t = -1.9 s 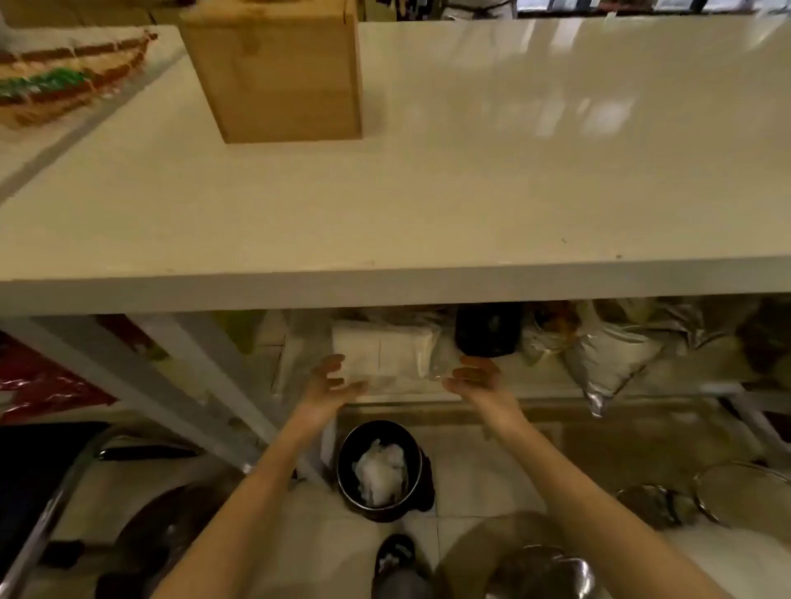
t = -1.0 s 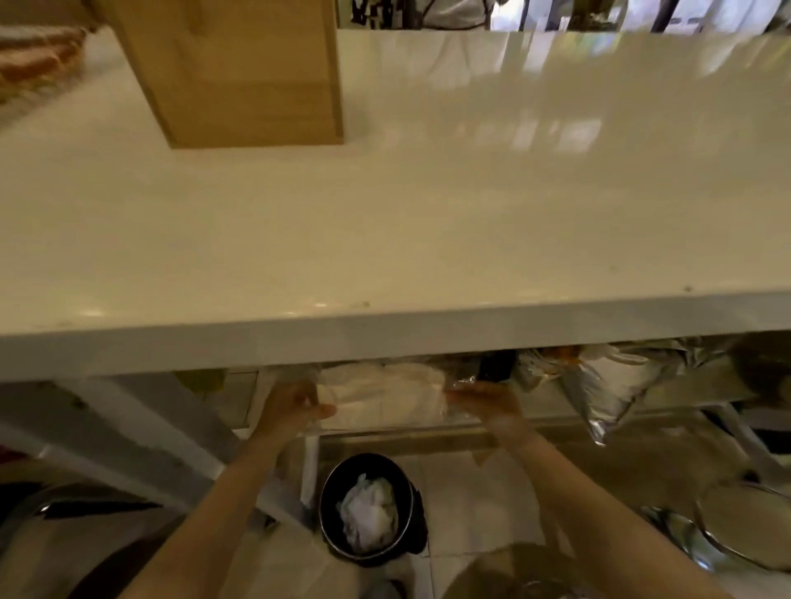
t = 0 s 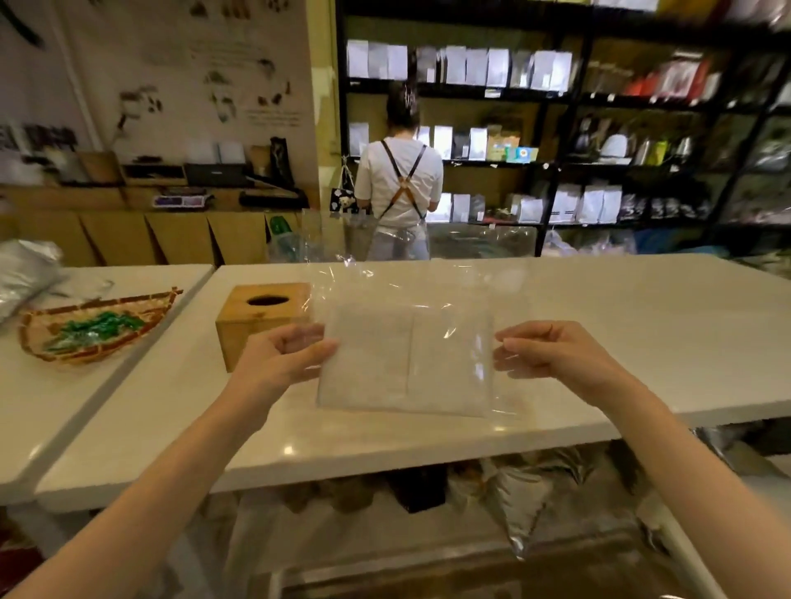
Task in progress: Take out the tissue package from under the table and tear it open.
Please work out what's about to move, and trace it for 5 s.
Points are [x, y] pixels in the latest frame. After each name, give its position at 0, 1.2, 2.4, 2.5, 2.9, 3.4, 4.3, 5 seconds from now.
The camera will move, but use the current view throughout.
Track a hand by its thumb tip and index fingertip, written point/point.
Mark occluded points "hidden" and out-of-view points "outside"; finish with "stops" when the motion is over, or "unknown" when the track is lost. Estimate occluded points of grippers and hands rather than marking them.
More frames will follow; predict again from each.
clear plastic wrapper: [405, 331] [422, 346] [437, 377] [437, 376] [428, 366] [418, 368] [410, 362] [422, 368]
white tissue stack: [367, 356] [391, 346] [392, 368] [393, 367] [392, 362] [393, 362] [397, 359] [402, 342]
white tissue stack: [450, 359] [447, 342] [451, 359] [450, 358] [451, 352] [451, 355] [452, 350] [444, 337]
left hand: [339, 342]/[338, 324] [370, 331]/[348, 305] [447, 285]/[458, 319] [446, 284]/[459, 317] [432, 279]/[435, 307] [386, 288]/[397, 289] [337, 302]/[355, 308] [406, 331]/[406, 321]
right hand: [505, 343]/[494, 337] [480, 324]/[480, 320] [477, 308]/[475, 311] [476, 305]/[475, 307] [484, 293]/[484, 289] [382, 313]/[384, 295] [372, 302]/[371, 306] [424, 385]/[405, 386]

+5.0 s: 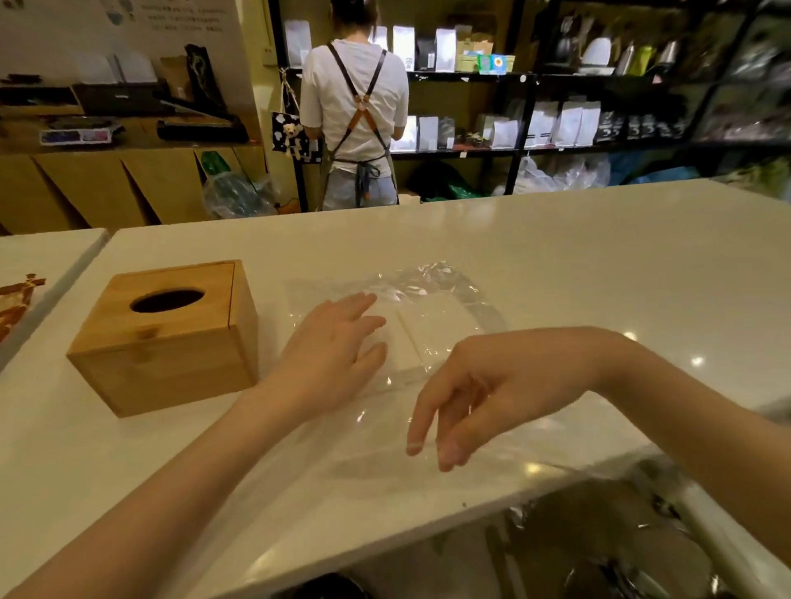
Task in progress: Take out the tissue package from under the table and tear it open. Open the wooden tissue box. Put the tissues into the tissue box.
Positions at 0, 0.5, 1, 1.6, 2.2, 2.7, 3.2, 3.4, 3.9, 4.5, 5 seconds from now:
clear plastic wrapper: [420, 389] [438, 417] [410, 369] [384, 333] [384, 333] [384, 333] [384, 333] [384, 333] [403, 375] [431, 347] [456, 341]
white tissue stack: [383, 336] [347, 298] [347, 298] [347, 298] [347, 298] [347, 298] [347, 298] [347, 298] [347, 298] [361, 308] [376, 304]
white tissue stack: [441, 324] [413, 284] [413, 284] [413, 284] [413, 284] [413, 284] [413, 284] [413, 284] [413, 284] [411, 285] [430, 287]
wooden tissue box with hinged lid: [167, 333] [167, 333] [167, 333] [167, 333] [171, 333] [169, 313] [181, 309] [182, 309] [175, 310] stops
left hand: [392, 332]/[387, 308] [401, 386]/[389, 322] [383, 330]/[372, 288] [225, 256]/[247, 239] [135, 346]/[135, 266] [104, 211]/[125, 256] [127, 233]/[136, 243] [114, 221]/[95, 219] [380, 391]/[392, 334] [483, 419]/[481, 359] [473, 341]/[491, 321]
right hand: [434, 444]/[402, 437] [422, 360]/[417, 319] [408, 323]/[404, 285] [254, 308]/[245, 244] [187, 334]/[190, 264] [177, 192]/[223, 259] [201, 220]/[207, 248] [210, 222]/[211, 230] [379, 300]/[383, 273] [411, 281]/[400, 253] [545, 344]/[516, 363]

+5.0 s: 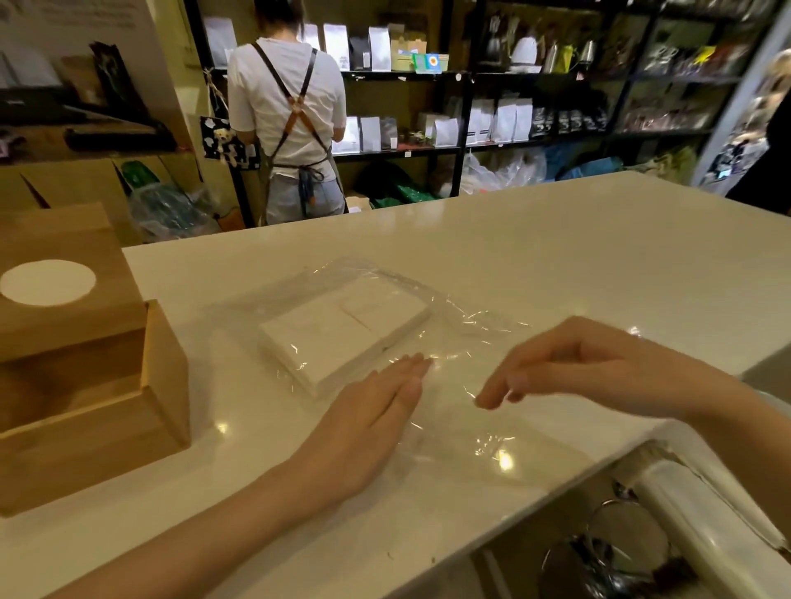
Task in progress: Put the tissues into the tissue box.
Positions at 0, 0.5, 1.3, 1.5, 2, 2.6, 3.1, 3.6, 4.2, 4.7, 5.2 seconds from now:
clear plastic wrapper: [408, 383] [389, 368] [387, 367] [378, 358] [369, 354] [386, 366] [390, 357] stops
white tissue stack: [318, 345] [326, 353] [367, 391] [410, 431] [502, 508] [554, 305] [187, 289] outside [30, 342] [36, 356] [56, 375]
left hand: [427, 378]/[445, 348] [313, 305]/[313, 288] [290, 323]/[286, 319] [285, 329]/[283, 321] [287, 339]/[292, 327] [325, 347]/[328, 324] [113, 297]/[227, 338] outside outside/[8, 337] outside [27, 362]/[12, 362]
right hand: [502, 380]/[473, 401] [353, 388]/[329, 335] [399, 441]/[365, 384] [444, 483]/[403, 421] [536, 546]/[503, 495] [545, 230]/[541, 238] [241, 265]/[208, 233] [135, 299]/[148, 245] [101, 311]/[101, 308] [103, 296]/[117, 312] [100, 320]/[122, 335]

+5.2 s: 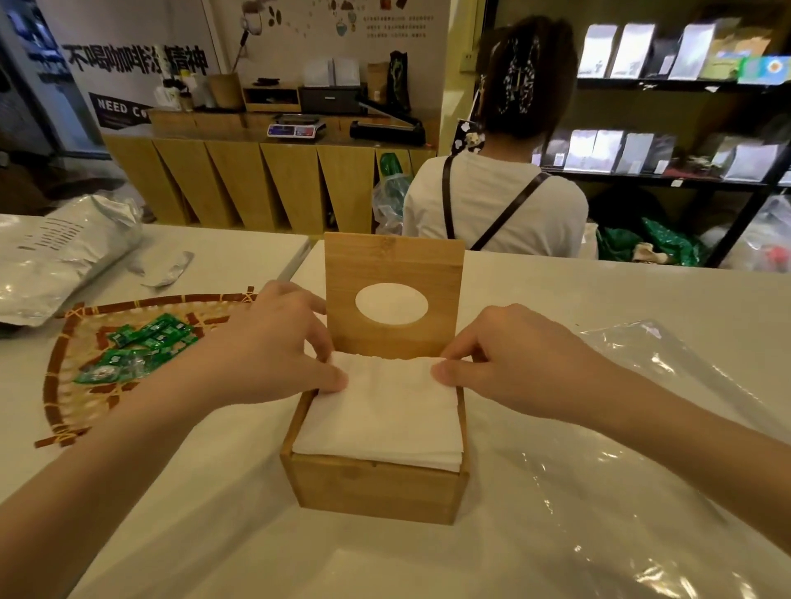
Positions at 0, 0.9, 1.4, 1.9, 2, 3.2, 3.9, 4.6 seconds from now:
clear plastic wrapper: [649, 469] [649, 469] [649, 469] [649, 469] [649, 469] [620, 473] [616, 489] [577, 474]
white tissue stack: [383, 409] [382, 423] [376, 425] [374, 423] [375, 424] [417, 444] stops
white tissue stack: [760, 480] [760, 480] [760, 480] [760, 480] [760, 480] [760, 480] [760, 480] [777, 495]
left hand: [355, 372]/[342, 365] [358, 402]/[353, 361] [315, 433]/[342, 381] [336, 428]/[341, 387] [348, 424]/[345, 380] outside outside [635, 397]/[649, 374]
right hand: [424, 358]/[429, 373] [409, 375]/[412, 372] [417, 400]/[422, 409] [414, 418]/[401, 407] [406, 420]/[368, 411] outside outside [767, 550]/[735, 468]

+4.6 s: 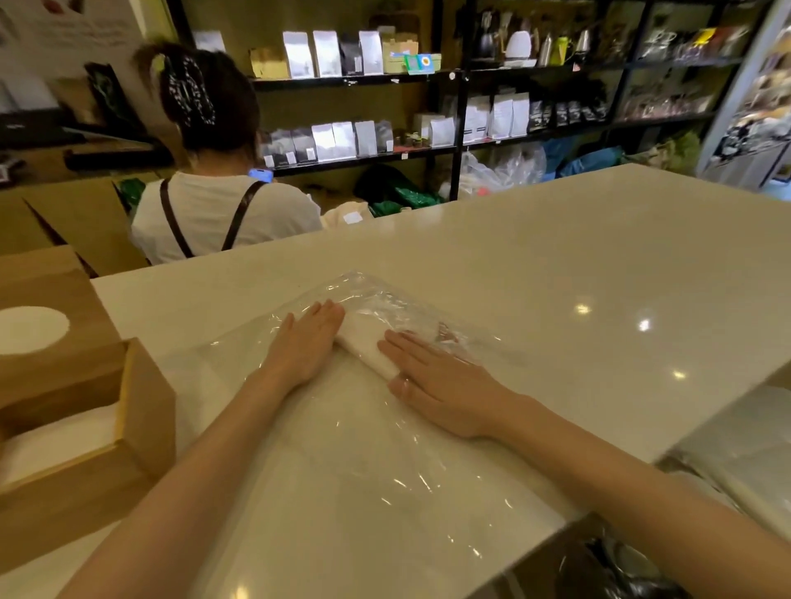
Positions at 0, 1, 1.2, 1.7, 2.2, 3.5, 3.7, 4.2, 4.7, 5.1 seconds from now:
clear plastic wrapper: [365, 401] [352, 382] [355, 383] [381, 389] [378, 379] stops
white tissue stack: [386, 342] [552, 485] [586, 497] [507, 307] [17, 342] outside outside outside outside outside
left hand: [328, 322]/[341, 302] [332, 331]/[343, 308] [340, 328]/[344, 306] [355, 281]/[363, 301] outside/[117, 293] outside outside outside [4, 412]/[11, 408] outside/[9, 406]
right hand: [390, 378]/[381, 338] [568, 529]/[547, 480] [612, 512]/[581, 452] [543, 263]/[546, 276] [175, 358]/[99, 322] [65, 355]/[73, 354] [66, 367]/[76, 348] [80, 363]/[69, 375] [124, 398]/[76, 397] [60, 447]/[82, 413]

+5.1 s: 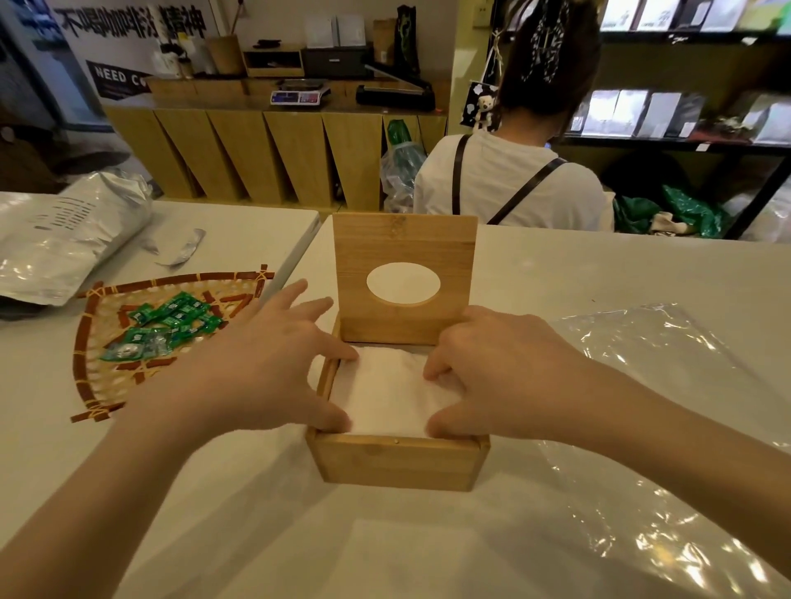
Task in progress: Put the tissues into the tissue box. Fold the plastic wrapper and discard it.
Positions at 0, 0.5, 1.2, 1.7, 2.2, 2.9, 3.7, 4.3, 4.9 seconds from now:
clear plastic wrapper: [661, 445] [661, 445] [661, 445] [661, 445] [661, 445] [661, 445] [661, 445] [678, 514] [682, 511]
white tissue stack: [392, 393] [394, 394] [368, 397] [386, 395] [406, 386] stops
wooden tissue box with hinged lid: [400, 367] [400, 367] [400, 367] [400, 367] [401, 364] [401, 421] [410, 422] stops
left hand: [363, 418]/[372, 341] [358, 408]/[362, 342] [349, 378]/[347, 364] [356, 387]/[351, 379] [370, 261]/[384, 204] [373, 452]/[377, 384] [461, 481]/[438, 391] [677, 554]/[595, 438] [632, 444]/[606, 381]
right hand: [417, 414]/[424, 378] [444, 382]/[452, 381] [376, 409]/[353, 407] [427, 412]/[398, 398] [451, 228]/[441, 203] [453, 456]/[439, 408] [516, 443]/[504, 371] outside outside

